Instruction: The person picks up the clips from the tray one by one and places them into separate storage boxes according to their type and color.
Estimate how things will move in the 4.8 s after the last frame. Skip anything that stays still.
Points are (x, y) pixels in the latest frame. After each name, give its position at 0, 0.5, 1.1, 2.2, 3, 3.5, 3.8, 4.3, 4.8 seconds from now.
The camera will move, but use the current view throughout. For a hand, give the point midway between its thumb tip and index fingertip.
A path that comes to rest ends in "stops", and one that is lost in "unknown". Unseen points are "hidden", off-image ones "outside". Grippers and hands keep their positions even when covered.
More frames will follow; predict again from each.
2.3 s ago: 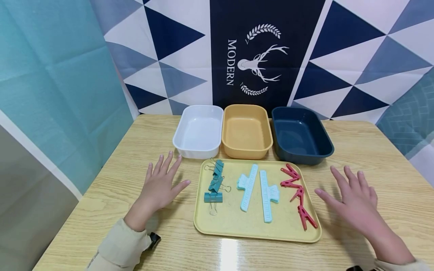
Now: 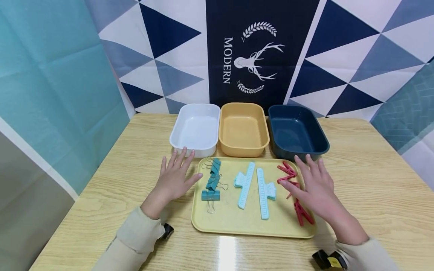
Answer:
left hand: (204, 162) (207, 163) (208, 162) (207, 165) (207, 174) stops
right hand: (297, 169) (288, 169) (281, 167) (263, 168) (248, 167) (240, 169) (235, 170) (230, 171) (226, 176)

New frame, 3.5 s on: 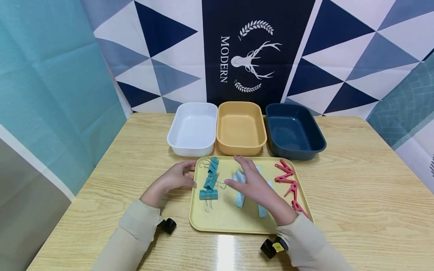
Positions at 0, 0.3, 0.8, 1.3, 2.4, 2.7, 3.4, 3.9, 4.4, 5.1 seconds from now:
teal binder clip: (211, 181) (211, 181) (211, 181) (211, 181) (209, 181) (208, 182) (208, 180) (209, 175) (208, 168) (206, 162)
right hand: (237, 168) (233, 169) (227, 170) (224, 175) (219, 178) (220, 178) (221, 176) (223, 172) (225, 166) (222, 159)

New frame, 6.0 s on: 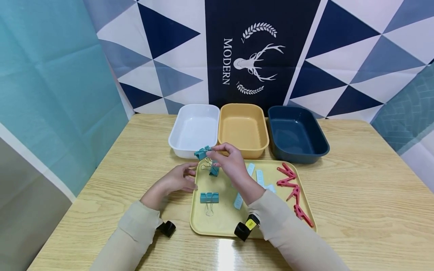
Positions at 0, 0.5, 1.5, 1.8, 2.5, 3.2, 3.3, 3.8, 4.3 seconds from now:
teal binder clip: (202, 153) (202, 149) (201, 140) (202, 137) (200, 135) (201, 144) (204, 146) stops
right hand: (216, 151) (215, 147) (213, 138) (214, 136) (212, 133) (209, 131) (210, 130) (214, 129) (219, 131)

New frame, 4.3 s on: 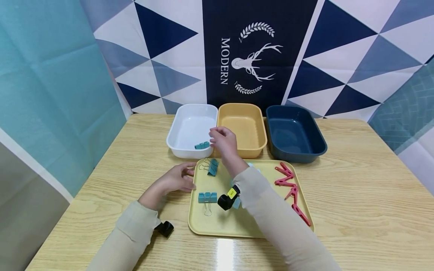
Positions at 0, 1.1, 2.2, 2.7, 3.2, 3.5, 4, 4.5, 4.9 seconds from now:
teal binder clip: (213, 168) (213, 168) (213, 168) (213, 168) (212, 171) (211, 172) (208, 171) (205, 170) (204, 168)
right hand: (217, 130) (225, 140) (221, 152) (217, 157) (213, 163) (213, 164) (214, 162) (212, 161) (211, 158)

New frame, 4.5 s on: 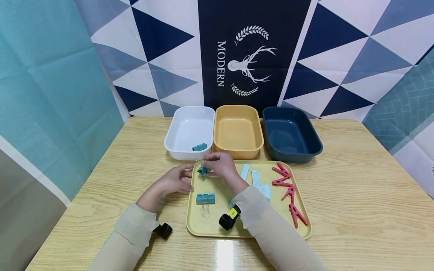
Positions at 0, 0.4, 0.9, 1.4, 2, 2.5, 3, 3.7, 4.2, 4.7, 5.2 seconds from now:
teal binder clip: (203, 171) (201, 169) (201, 164) (201, 159) (200, 153) (198, 149) (196, 147) (195, 142) (192, 142) (177, 144) (177, 144)
right hand: (209, 162) (208, 159) (210, 154) (210, 149) (210, 145) (208, 141) (207, 139) (205, 135) (203, 132) (206, 131) (206, 134)

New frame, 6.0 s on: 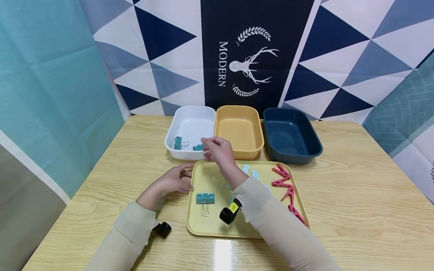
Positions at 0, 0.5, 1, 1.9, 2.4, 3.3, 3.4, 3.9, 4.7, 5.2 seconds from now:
teal binder clip: (205, 199) (205, 199) (205, 199) (205, 199) (205, 199) (200, 197) (199, 196) (198, 197) (199, 190) (201, 183)
right hand: (209, 141) (210, 149) (210, 154) (212, 167) (214, 181) (202, 202) (201, 201) (202, 196) (206, 189) (207, 182)

